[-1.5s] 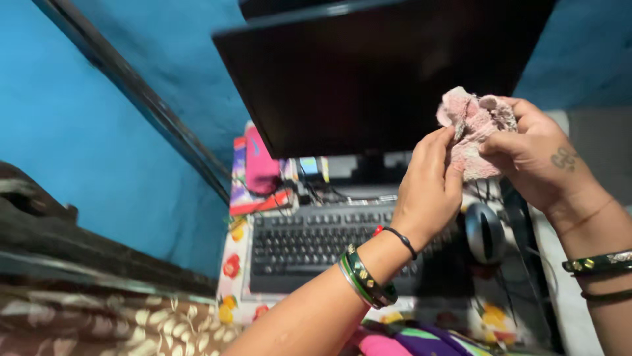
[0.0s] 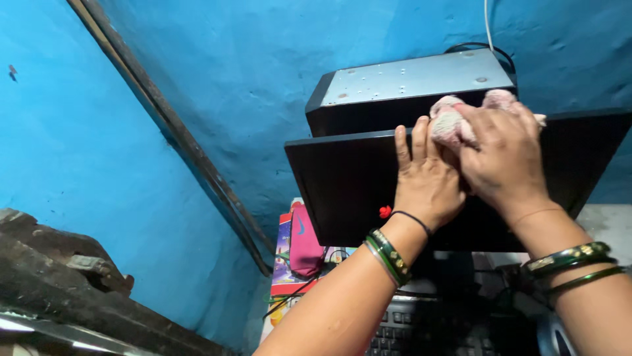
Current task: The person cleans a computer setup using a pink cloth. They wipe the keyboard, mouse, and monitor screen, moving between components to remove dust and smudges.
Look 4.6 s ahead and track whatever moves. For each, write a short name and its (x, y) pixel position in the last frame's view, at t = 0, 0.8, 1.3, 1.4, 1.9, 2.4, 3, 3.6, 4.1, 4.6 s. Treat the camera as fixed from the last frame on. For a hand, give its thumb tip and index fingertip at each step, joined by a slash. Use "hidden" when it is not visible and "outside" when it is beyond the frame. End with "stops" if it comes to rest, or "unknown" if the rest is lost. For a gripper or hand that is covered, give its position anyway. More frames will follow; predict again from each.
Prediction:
pink cloth: (464, 119) (483, 115) (551, 120) (565, 123) (557, 224) (562, 217) (597, 140) (578, 195) (552, 237) (597, 159)
left hand: (465, 183)/(445, 131) (464, 163)/(442, 114) (524, 167)/(517, 108) (540, 183)/(537, 119) (538, 192)/(539, 127) (529, 193)/(539, 131) (526, 180)/(540, 125) (533, 194)/(540, 129) (527, 196)/(538, 130) (524, 186)/(539, 133)
right hand: (464, 139)/(464, 115) (459, 147)/(480, 127) (568, 144)/(579, 119) (566, 146)/(586, 118) (556, 217)/(552, 208) (559, 217)/(554, 206) (600, 143)/(586, 138) (576, 191)/(574, 182) (548, 226)/(548, 227) (597, 158)/(592, 147)

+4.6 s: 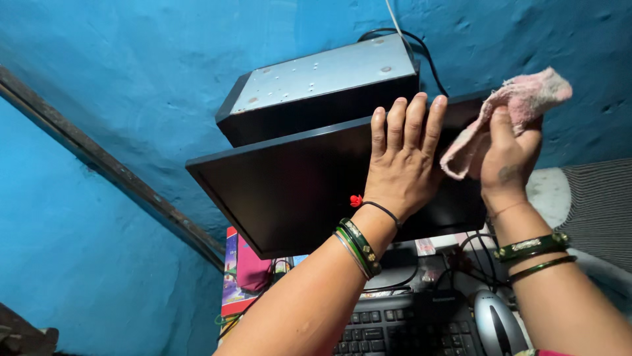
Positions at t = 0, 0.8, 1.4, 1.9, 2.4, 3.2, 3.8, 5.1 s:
pink cloth: (506, 109) (508, 99) (497, 155) (483, 188) (508, 101) (505, 113) (503, 135) (311, 123)
left hand: (441, 154)/(438, 98) (448, 154)/(440, 96) (452, 159)/(441, 92) (448, 160)/(438, 92) (448, 152)/(442, 92) (443, 153)/(443, 95) (447, 163)/(435, 97) (273, 164)/(251, 119)
right hand: (503, 108)/(500, 96) (503, 99)/(499, 90) (498, 146)/(482, 148) (480, 179)/(470, 198) (501, 101)/(494, 98) (504, 107)/(497, 101) (493, 138)/(487, 131) (306, 155)/(301, 114)

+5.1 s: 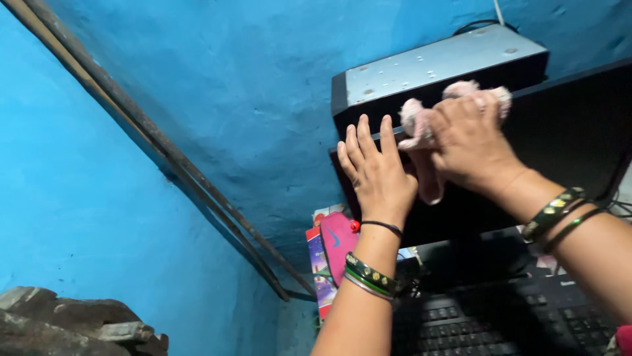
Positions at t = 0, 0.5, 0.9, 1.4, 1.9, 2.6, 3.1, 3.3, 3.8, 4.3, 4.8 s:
pink cloth: (439, 121) (405, 147) (413, 219) (401, 222) (453, 211) (498, 250) (492, 253) (528, 244) (434, 243) (554, 244) (384, 245)
left hand: (397, 161)/(385, 115) (350, 184)/(319, 142) (390, 246)/(369, 216) (401, 261)/(401, 250) (402, 266)/(374, 236) (446, 270)/(421, 244) (448, 270)/(436, 248) (454, 279)/(442, 254) (422, 264)/(397, 245) (493, 285)/(475, 253) (382, 270)/(365, 249)
right hand: (428, 154)/(429, 112) (381, 186)/(381, 144) (414, 252)/(389, 227) (403, 259)/(377, 237) (440, 258)/(427, 211) (497, 243)/(503, 239) (496, 235)/(492, 229) (552, 227)/(533, 227) (415, 252)/(417, 245) (547, 250)/(554, 237) (368, 255)/(367, 251)

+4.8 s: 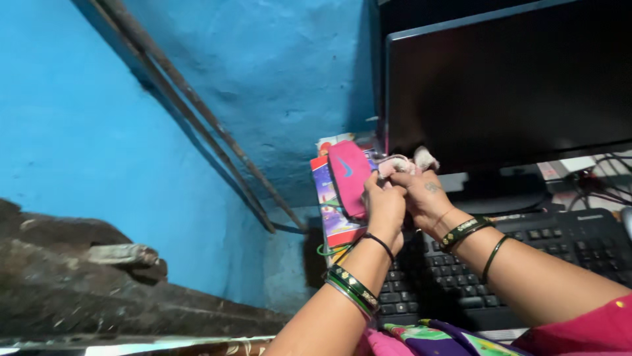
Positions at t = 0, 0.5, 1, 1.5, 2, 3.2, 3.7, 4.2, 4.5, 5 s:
pink cloth: (407, 164) (506, 164) (597, 172) (423, 167) (495, 150) (408, 131) (533, 103) outside (555, 76) (434, 52)
left hand: (403, 189)/(383, 169) (499, 189)/(471, 165) (580, 197)/(544, 162) (413, 187)/(393, 164) (479, 172)/(460, 145) (387, 147)/(372, 128) (510, 120)/(491, 96) outside/(620, 84) (503, 109)/(484, 90) (427, 117)/(415, 85)
right hand: (389, 173)/(388, 170) (496, 165)/(496, 163) (569, 190)/(576, 166) (410, 182)/(406, 168) (487, 152)/(481, 151) (394, 144)/(388, 134) (526, 110)/(520, 107) outside (526, 93)/(527, 77) (424, 91)/(446, 73)

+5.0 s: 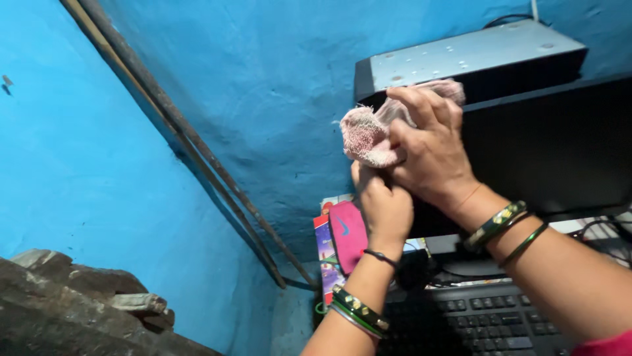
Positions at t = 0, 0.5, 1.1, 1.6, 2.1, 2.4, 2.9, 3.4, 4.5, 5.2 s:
pink cloth: (387, 127) (576, 88) (486, 105) (456, 116) (605, 90) (617, 143) (508, 223) (445, 296) (432, 328) (427, 327)
left hand: (393, 177)/(381, 150) (506, 140)/(503, 86) (427, 153)/(419, 110) (404, 156)/(384, 108) (538, 150)/(533, 78) (588, 174)/(582, 79) (505, 227)/(504, 169) (436, 290)/(437, 252) outside/(427, 352) outside
right hand: (384, 156)/(398, 142) (574, 117)/(569, 72) (449, 134)/(445, 96) (428, 145)/(424, 104) (590, 111)/(601, 66) (574, 156)/(591, 139) (501, 218)/(492, 210) (434, 326)/(432, 242) outside/(430, 315) outside/(425, 322)

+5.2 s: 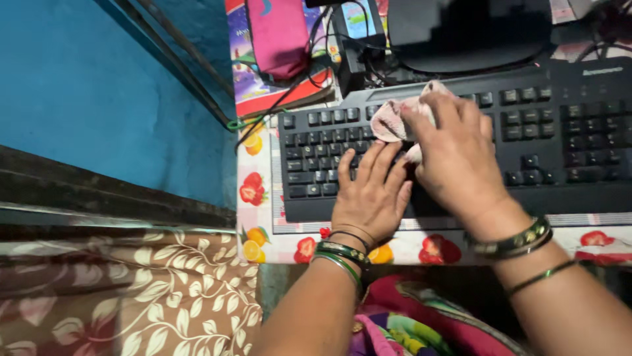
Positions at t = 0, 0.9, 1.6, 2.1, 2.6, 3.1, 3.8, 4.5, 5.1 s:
pink cloth: (405, 117) (424, 184) (413, 174) (422, 167) (474, 144) (466, 134) (455, 198) (469, 197) (455, 185)
left hand: (408, 186)/(404, 159) (400, 189)/(398, 165) (406, 191)/(403, 159) (400, 187)/(393, 165) (405, 182)/(404, 155) stops
right hand: (421, 159)/(402, 109) (435, 227)/(419, 182) (433, 220)/(421, 174) (439, 218)/(425, 172) (487, 191)/(487, 136) (488, 165)/(482, 112) (484, 213)/(459, 187) (489, 209)/(482, 185) (474, 211)/(461, 178)

